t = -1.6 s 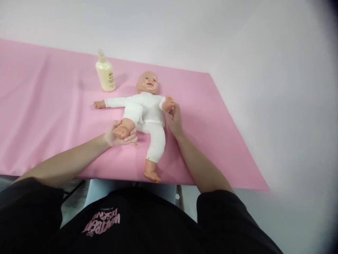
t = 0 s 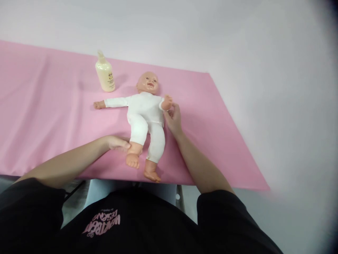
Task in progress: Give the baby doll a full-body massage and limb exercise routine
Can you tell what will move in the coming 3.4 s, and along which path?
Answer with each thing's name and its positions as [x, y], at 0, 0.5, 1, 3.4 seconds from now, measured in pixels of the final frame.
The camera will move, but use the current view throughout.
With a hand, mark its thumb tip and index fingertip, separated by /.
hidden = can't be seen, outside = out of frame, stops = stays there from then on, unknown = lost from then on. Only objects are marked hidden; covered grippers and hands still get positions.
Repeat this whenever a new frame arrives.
right hand: [163, 109]/[167, 104] [182, 104]/[180, 107] [176, 105]/[178, 103] [181, 107]/[180, 107]

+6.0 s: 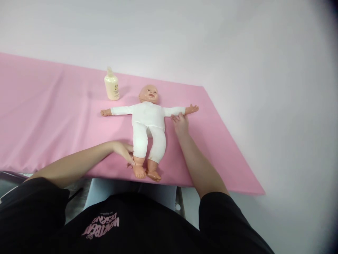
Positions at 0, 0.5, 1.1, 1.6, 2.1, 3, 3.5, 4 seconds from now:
left hand: [131, 171]/[140, 168] [135, 137]/[142, 144] [139, 137]/[140, 135] [139, 128]/[142, 132] [139, 128]/[142, 132] [140, 129]/[143, 132] [140, 129]/[144, 132] [117, 109]/[124, 114]
right hand: [178, 110]/[181, 111] [184, 111]/[185, 110] [187, 108]/[184, 111] [188, 107]/[184, 109] [191, 108]/[185, 109] [188, 107]/[184, 110] stops

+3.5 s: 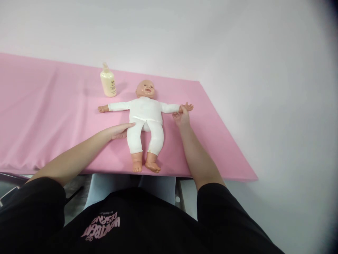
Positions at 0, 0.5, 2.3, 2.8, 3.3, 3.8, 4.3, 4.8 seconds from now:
left hand: [138, 124]/[142, 127] [114, 105]/[121, 111] [114, 94]/[111, 98] [121, 101]/[117, 99] unknown

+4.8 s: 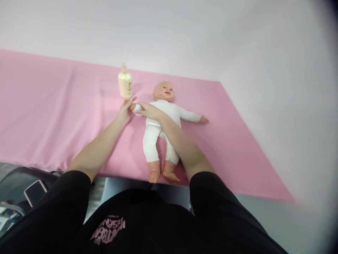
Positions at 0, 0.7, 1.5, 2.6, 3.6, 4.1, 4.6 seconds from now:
left hand: [132, 97]/[132, 100] [131, 97]/[131, 100] [126, 95]/[129, 102] [124, 93]/[130, 100] [132, 98]/[129, 101] [123, 94]/[119, 100] [117, 102]/[119, 100]
right hand: [135, 111]/[138, 110] [135, 110]/[138, 110] [136, 110]/[138, 111] [136, 109]/[137, 110] [136, 110]/[133, 103] [140, 111]/[136, 104] [154, 129]/[145, 127]

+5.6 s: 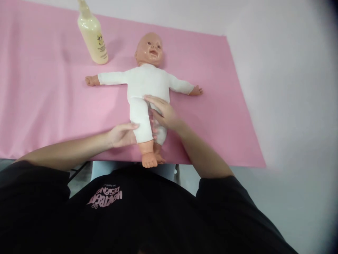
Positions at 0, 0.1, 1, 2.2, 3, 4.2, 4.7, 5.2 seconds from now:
left hand: [141, 124]/[150, 126] [142, 134]/[153, 130] [143, 144]/[155, 129] [143, 142]/[154, 131] [144, 144]/[151, 130] [141, 136]/[152, 130] [140, 134]/[154, 131] [139, 144]/[148, 150]
right hand: [150, 109]/[142, 99] [151, 108]/[143, 98] [146, 170]/[141, 157] [144, 164]/[145, 157] unknown

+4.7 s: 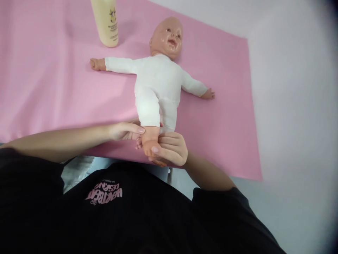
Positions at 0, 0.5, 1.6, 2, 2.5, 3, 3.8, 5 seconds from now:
left hand: [147, 133]/[161, 130] [146, 145]/[152, 151] [145, 146]/[161, 141] [147, 148]/[150, 148] [147, 150]/[146, 148] [145, 151]/[166, 140] [146, 152]/[149, 147] [148, 150]/[151, 148]
right hand: [147, 155]/[144, 151] [145, 160]/[143, 133] [147, 150]/[143, 148] [142, 154]/[143, 127] [145, 157]/[143, 143] [143, 155]/[154, 149] [142, 158]/[143, 142] [151, 163]/[147, 152]

